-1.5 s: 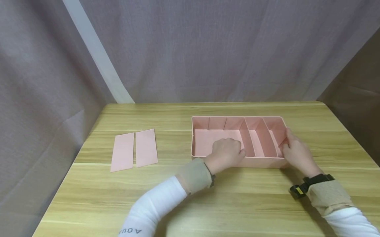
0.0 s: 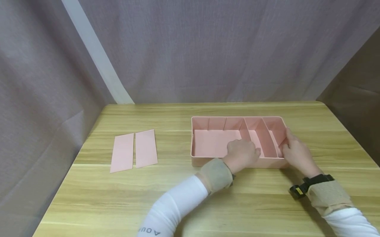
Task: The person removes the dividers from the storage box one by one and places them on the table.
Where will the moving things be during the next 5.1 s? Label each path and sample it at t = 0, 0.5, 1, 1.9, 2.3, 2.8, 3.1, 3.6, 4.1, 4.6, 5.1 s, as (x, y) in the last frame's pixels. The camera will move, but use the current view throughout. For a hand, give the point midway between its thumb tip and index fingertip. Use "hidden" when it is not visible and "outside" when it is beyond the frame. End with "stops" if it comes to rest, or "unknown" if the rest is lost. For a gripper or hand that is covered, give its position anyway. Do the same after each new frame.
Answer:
pink plastic divider: (246, 135) (246, 135) (246, 135) (246, 135) (247, 134) (248, 133) (248, 132) (248, 132) (248, 131) stops
left hand: (260, 152) (259, 154) (260, 153) (259, 153) (259, 152) (260, 151) (260, 150) (261, 149) (261, 148) stops

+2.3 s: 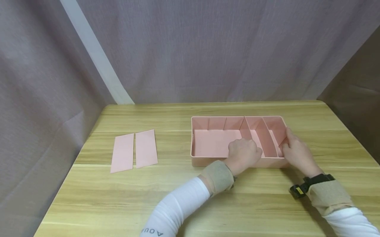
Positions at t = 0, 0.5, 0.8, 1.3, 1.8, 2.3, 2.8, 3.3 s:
pink plastic divider: (247, 134) (247, 133) (248, 132) (248, 131) (248, 131) (248, 130) (249, 128) (250, 126)
left hand: (259, 152) (260, 151) (260, 150) (261, 149) (261, 148) (261, 147) (262, 145) (263, 143)

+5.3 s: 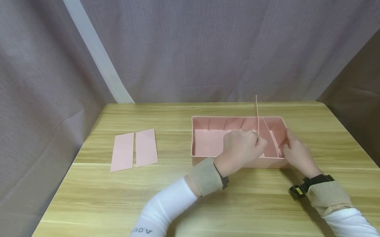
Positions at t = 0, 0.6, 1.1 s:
pink plastic divider: (258, 120) (250, 119) (242, 117)
left hand: (259, 144) (252, 142) (243, 140)

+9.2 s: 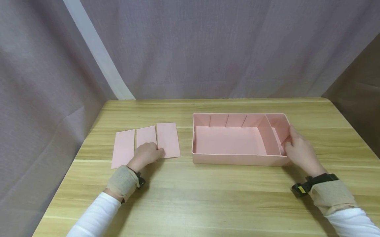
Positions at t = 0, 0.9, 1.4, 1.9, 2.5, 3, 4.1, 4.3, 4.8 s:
left hand: (165, 154) (165, 154) (166, 154) (166, 150) (170, 146) (176, 144) (189, 142) (192, 142) (201, 142)

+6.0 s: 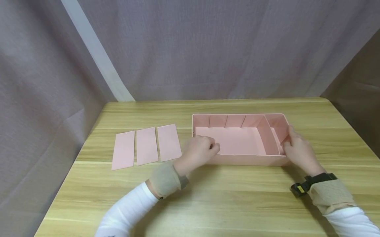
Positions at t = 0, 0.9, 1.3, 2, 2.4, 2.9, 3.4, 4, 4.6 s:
left hand: (218, 147) (229, 149) (234, 149) (244, 151) (250, 154) (256, 155) (261, 155) (269, 154) (273, 151)

